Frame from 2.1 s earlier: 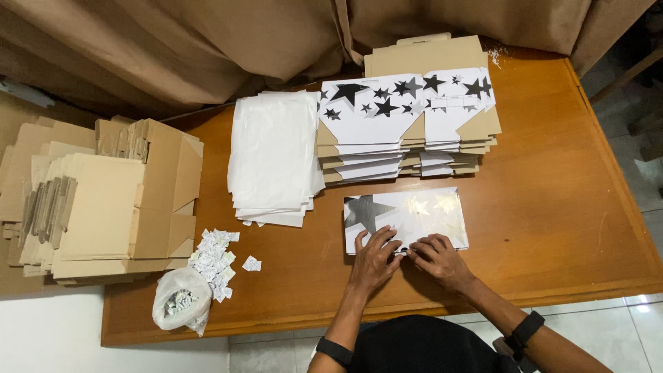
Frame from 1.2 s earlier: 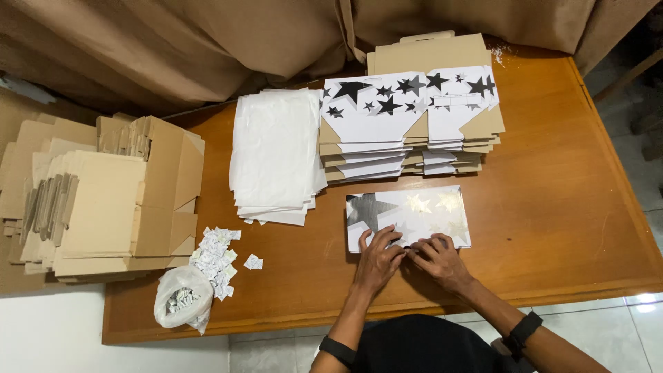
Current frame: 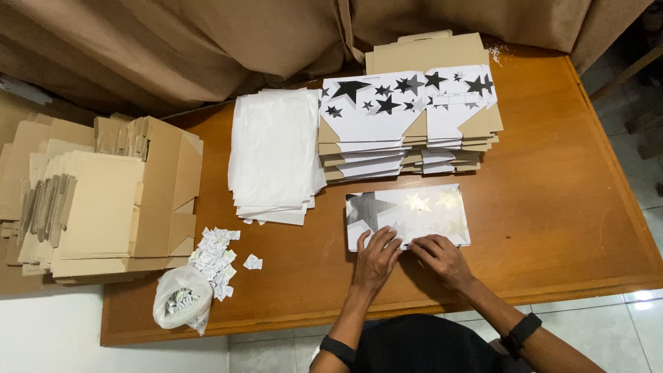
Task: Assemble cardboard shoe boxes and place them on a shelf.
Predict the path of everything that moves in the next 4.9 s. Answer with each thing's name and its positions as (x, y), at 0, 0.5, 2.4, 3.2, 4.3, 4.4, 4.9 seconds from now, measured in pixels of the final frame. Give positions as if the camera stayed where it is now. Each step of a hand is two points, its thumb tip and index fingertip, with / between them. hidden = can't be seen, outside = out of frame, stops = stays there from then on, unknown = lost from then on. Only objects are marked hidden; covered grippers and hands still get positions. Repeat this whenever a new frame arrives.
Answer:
white star-patterned shoe box: (406, 218) (404, 218) outside hidden hidden hidden hidden
left hand: (399, 253)/(400, 244) (407, 261)/(402, 251) outside unknown
right hand: (418, 258)/(412, 244) (427, 241)/(426, 223) unknown

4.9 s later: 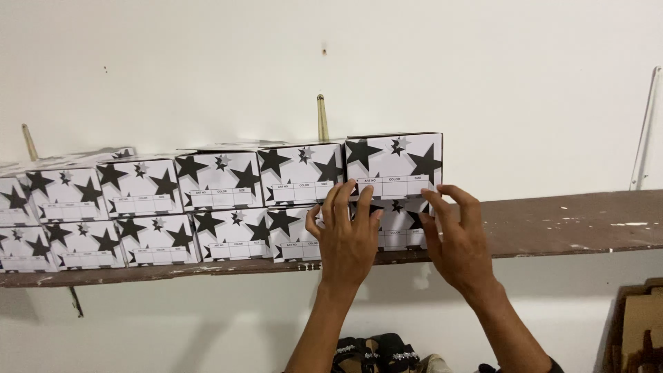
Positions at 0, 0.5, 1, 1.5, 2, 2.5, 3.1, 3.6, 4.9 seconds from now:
left hand: (379, 212)/(365, 191) (392, 219)/(369, 189) outside/(420, 349) outside unknown
right hand: (423, 217)/(431, 190) (401, 235)/(414, 194) outside/(526, 326) outside unknown

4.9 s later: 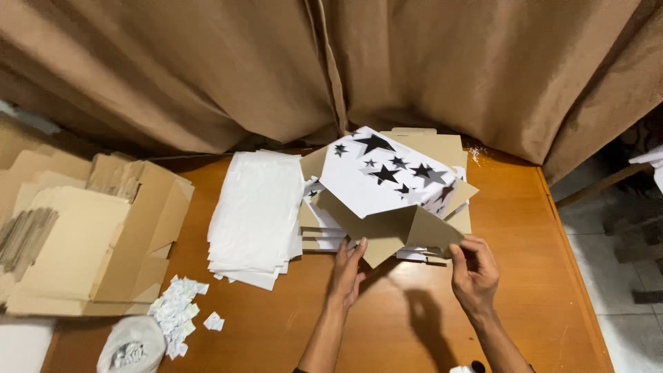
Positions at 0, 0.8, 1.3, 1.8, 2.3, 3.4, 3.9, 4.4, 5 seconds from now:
white star-patterned shoe box: (392, 197) (401, 266) (388, 329) (346, 334) (350, 326) (345, 332) (345, 338) stops
left hand: (364, 243)/(346, 234) (359, 335)/(344, 285) outside/(313, 365) outside/(284, 352) outside/(307, 337) (342, 365)/(326, 325) (342, 362)/(329, 320) stops
right hand: (453, 246)/(456, 244) (481, 324)/(465, 275) outside/(443, 355) outside/(379, 353) (367, 364)/(373, 324) outside/(359, 364) outside outside outside

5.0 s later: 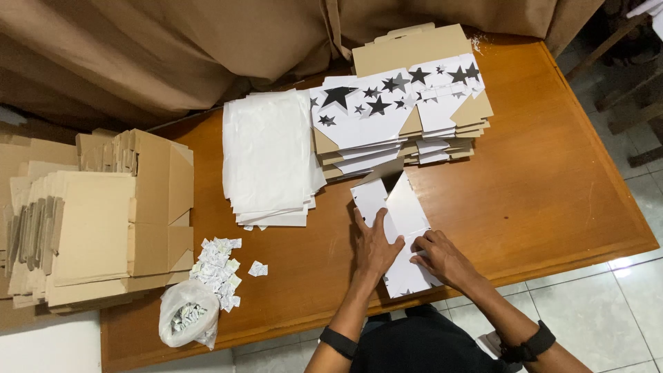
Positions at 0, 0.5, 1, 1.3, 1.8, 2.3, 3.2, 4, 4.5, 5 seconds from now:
white star-patterned shoe box: (397, 234) (398, 235) (402, 234) (409, 240) (409, 248) (409, 248) (411, 239) (406, 236) (405, 208) (409, 201)
left hand: (402, 240)/(382, 209) (402, 238)/(384, 208) (405, 239)/(382, 209) (409, 229)/(376, 207) (401, 226)/(376, 210) (400, 224)/(377, 209) (391, 209)/(364, 194) (382, 198)/(359, 182) (345, 257)/(322, 208) (368, 259)/(349, 240)
right hand: (412, 262)/(416, 251) (418, 256)/(409, 241) (415, 243)/(414, 206) (415, 197)/(412, 169) (411, 207)/(393, 202) (410, 223)/(398, 211) (434, 219)/(441, 203) (458, 245)/(448, 251) (472, 232)/(484, 201) (470, 241)/(487, 225)

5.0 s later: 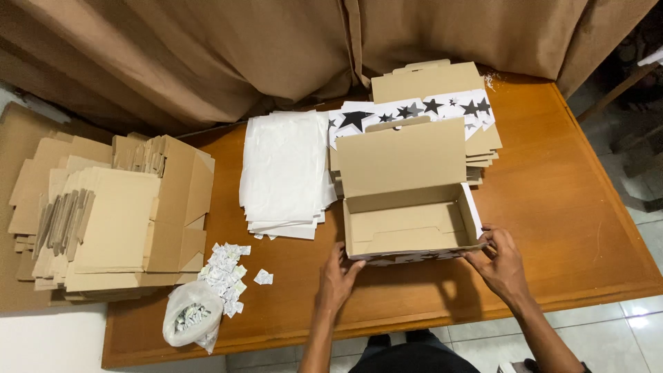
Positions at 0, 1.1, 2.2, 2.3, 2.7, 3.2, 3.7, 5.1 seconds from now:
white tissue paper sheet: (286, 168) (286, 168) (286, 168) (286, 168) (273, 171) (272, 219) (406, 233) (408, 223)
left hand: (364, 263)/(348, 244) (366, 284)/(329, 268) (277, 244)/(268, 233) (279, 238)/(271, 227) (270, 226)/(265, 211) (260, 223)/(266, 210) (361, 190)/(380, 171) (375, 227)/(371, 216)
right hand: (463, 253)/(480, 239) (425, 266)/(436, 231) (284, 238)/(290, 217) (291, 232)/(293, 213) (293, 221)/(292, 217) (318, 218)/(332, 196) (421, 233)/(402, 233) (440, 226)/(443, 202)

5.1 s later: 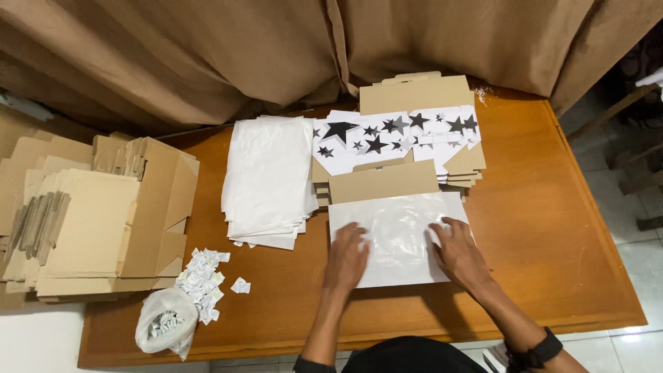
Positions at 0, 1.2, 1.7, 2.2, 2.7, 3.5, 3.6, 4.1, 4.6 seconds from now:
white tissue paper sheet: (399, 240) (395, 251) (399, 251) (401, 252) (402, 253) (417, 254) stops
left hand: (365, 242)/(361, 230) (363, 268)/(377, 234) (367, 259)/(380, 236) (366, 271)/(385, 232) (367, 273)/(385, 237) (320, 289)/(310, 270) (307, 307)/(293, 288) (252, 356)/(240, 340) (243, 318)/(238, 308)
right hand: (432, 244)/(437, 220) (422, 255)/(408, 227) (419, 246)/(405, 226) (424, 247)/(414, 225) (425, 251)/(414, 230) (358, 272)/(352, 250) (343, 284)/(335, 262) (281, 319)/(276, 300) (238, 304)/(234, 290)

